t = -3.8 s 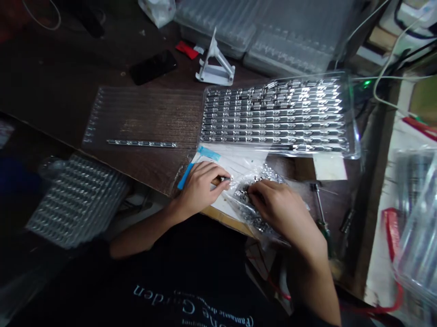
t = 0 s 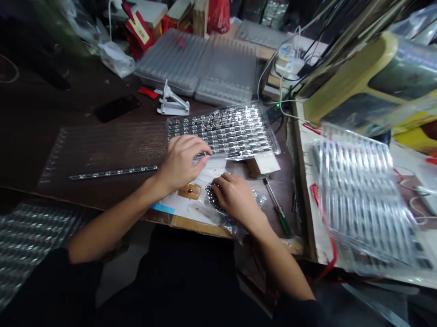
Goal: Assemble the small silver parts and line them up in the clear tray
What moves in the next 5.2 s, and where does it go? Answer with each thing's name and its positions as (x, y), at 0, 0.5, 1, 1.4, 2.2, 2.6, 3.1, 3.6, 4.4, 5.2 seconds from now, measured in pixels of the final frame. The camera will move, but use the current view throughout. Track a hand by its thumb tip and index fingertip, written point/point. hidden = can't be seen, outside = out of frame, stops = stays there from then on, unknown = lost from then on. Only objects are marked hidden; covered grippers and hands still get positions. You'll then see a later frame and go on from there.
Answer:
small silver metal part: hidden hidden (180, 185) (185, 189) (179, 182) (177, 184) (194, 189) (195, 188) (144, 167) hidden
row of silver metal parts: (109, 174) (109, 174) (109, 174) (109, 174) (109, 174) (109, 174) (109, 174) (109, 174) (78, 175) (93, 174)
left hand: (208, 154)/(211, 156) (247, 149)/(244, 150) (181, 187)/(182, 184) (187, 191)/(188, 187) (180, 184)/(182, 183) (178, 185)/(179, 183) (198, 189)/(196, 189) (198, 189)/(196, 190) (146, 167)/(149, 168) (186, 149)/(194, 151)
right hand: (215, 184)/(215, 184) (223, 194)/(221, 196) (222, 187)/(212, 187) (215, 184)/(208, 185) (196, 187)/(192, 187) (194, 190)/(188, 188) (220, 193)/(218, 195) (220, 183)/(210, 183) (193, 193)/(186, 193) (223, 195)/(221, 200)

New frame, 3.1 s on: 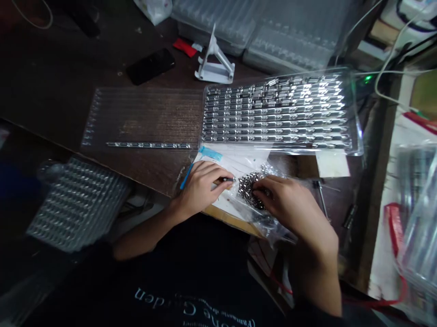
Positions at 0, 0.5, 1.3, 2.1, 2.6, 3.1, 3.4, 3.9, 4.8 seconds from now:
small silver metal part: (229, 180) (230, 179) (177, 145) hidden hidden hidden hidden hidden hidden
small silver metal part: hidden hidden hidden hidden hidden (211, 170) (219, 176) (219, 178) (212, 171)
row of silver metal parts: (143, 145) (143, 145) (113, 144) (125, 144) stops
left hand: (233, 181)/(231, 180) (233, 181)/(230, 181) (178, 145)/(180, 146) (231, 132)/(240, 135) (332, 143)/(328, 141) (212, 172)/(214, 170) (220, 177)/(220, 174) (220, 179)/(224, 177) (206, 171)/(208, 172)
right hand: (258, 190)/(253, 191) (264, 181)/(250, 177) (226, 183)/(217, 181) (262, 194)/(257, 197) (262, 194)/(257, 199) (265, 188)/(251, 190) (259, 183)/(247, 181) (241, 179)/(233, 176) (229, 180)/(220, 178)

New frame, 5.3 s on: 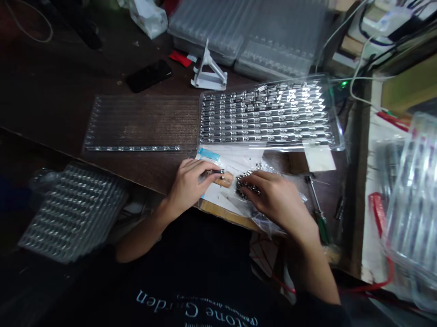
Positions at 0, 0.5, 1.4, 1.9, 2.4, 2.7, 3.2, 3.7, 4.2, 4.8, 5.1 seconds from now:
small silver metal part: (218, 172) (228, 177) (204, 166) (186, 147) hidden hidden hidden hidden hidden hidden hidden
small silver metal part: hidden hidden hidden hidden hidden hidden (212, 172) (217, 176) (217, 178) (202, 168) (204, 171)
left hand: (221, 172)/(219, 171) (232, 178)/(229, 179) (207, 167)/(203, 162) (186, 146)/(186, 146) (188, 143)/(192, 141) (207, 139)/(207, 139) (214, 173)/(214, 173) (219, 178)/(220, 175) (219, 179)/(221, 175) (205, 168)/(209, 167) (205, 169)/(208, 165)
right hand: (243, 186)/(240, 182) (257, 184)/(251, 186) (227, 178)/(218, 176) (225, 181)/(219, 178) (249, 188)/(246, 186) (259, 189)/(256, 197) (257, 188)/(246, 187) (246, 177)/(235, 178) (236, 173)/(225, 174) (224, 178)/(218, 178) (221, 180)/(217, 182)

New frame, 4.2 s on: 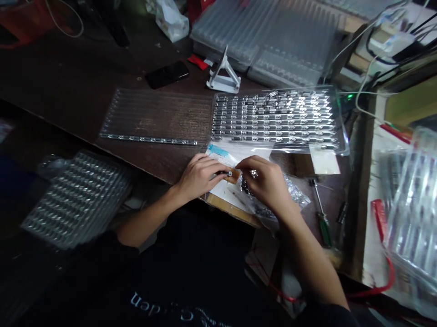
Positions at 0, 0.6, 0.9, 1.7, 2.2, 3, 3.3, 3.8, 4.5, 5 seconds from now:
small silver metal part: (225, 174) (212, 163) (213, 166) (221, 165) (237, 175) (235, 173) (228, 164) (198, 142) hidden hidden
left hand: (227, 175)/(229, 172) (215, 163)/(218, 162) (214, 164)/(217, 160) (223, 166)/(225, 164) (241, 177)/(238, 174) (238, 175)/(234, 175) (227, 163)/(226, 164) (199, 142)/(199, 143) (220, 140)/(221, 138) (319, 137)/(320, 137)
right hand: (245, 169)/(234, 170) (232, 174)/(226, 174) (229, 176)/(225, 178) (256, 170)/(252, 169) (251, 177)/(249, 179) (259, 166)/(251, 167) (247, 170)/(238, 167) (234, 175)/(224, 175) (231, 178)/(225, 180) (230, 176)/(223, 178)

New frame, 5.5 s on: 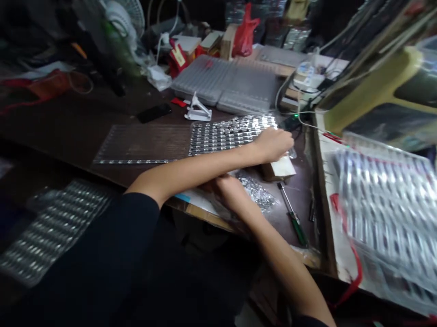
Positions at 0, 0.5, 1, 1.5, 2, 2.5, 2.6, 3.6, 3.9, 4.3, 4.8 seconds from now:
small silver metal part: hidden hidden (199, 179) (199, 180) (201, 181) (201, 183) (201, 183) (199, 178) (210, 180) (209, 180) (180, 160)
left hand: (284, 151)/(281, 148) (209, 166)/(208, 169) (198, 180)/(201, 177) (199, 180)/(201, 179) (201, 182)/(203, 181) (203, 185)/(203, 184) (202, 185)/(202, 183) (202, 178)/(201, 176) (213, 183)/(210, 182) (213, 184)/(209, 183) (183, 161)/(184, 160)
right hand: (213, 184)/(206, 181) (222, 182)/(218, 183) (220, 178)/(214, 178) (216, 177)/(213, 178) (216, 180)/(212, 180) (213, 180)/(210, 182) (214, 179)/(209, 180) (216, 185)/(220, 186) (221, 184)/(221, 186) (224, 174)/(220, 175) (206, 183)/(201, 185)

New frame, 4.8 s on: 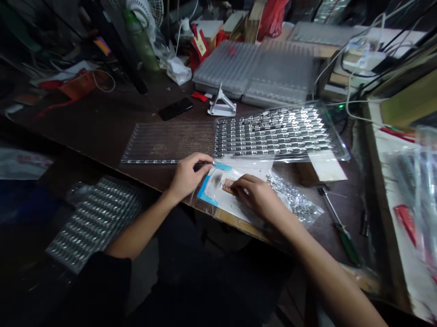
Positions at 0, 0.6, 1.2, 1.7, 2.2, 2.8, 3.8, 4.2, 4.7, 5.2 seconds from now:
small silver metal part: (210, 163) (194, 155) (194, 157) (194, 157) (194, 157) (194, 157) (194, 157) (194, 157) hidden hidden
small silver metal part: hidden hidden (226, 174) (231, 186) (231, 188) (225, 181) (240, 187) (219, 174) (202, 157) hidden
left hand: (212, 165)/(213, 163) (194, 154)/(198, 154) (225, 173)/(227, 172) (232, 187)/(234, 186) (230, 186)/(232, 186) (225, 182)/(227, 180) (241, 189)/(240, 188) (217, 175)/(219, 174) (202, 154)/(203, 156) (211, 155)/(213, 154)
right hand: (237, 189)/(230, 191) (259, 201)/(256, 196) (258, 192)/(250, 192) (253, 183)/(244, 184) (246, 186)/(239, 185) (239, 190)/(234, 186) (261, 189)/(257, 192) (236, 187)/(229, 188) (237, 188)/(225, 189) (233, 194)/(229, 195)

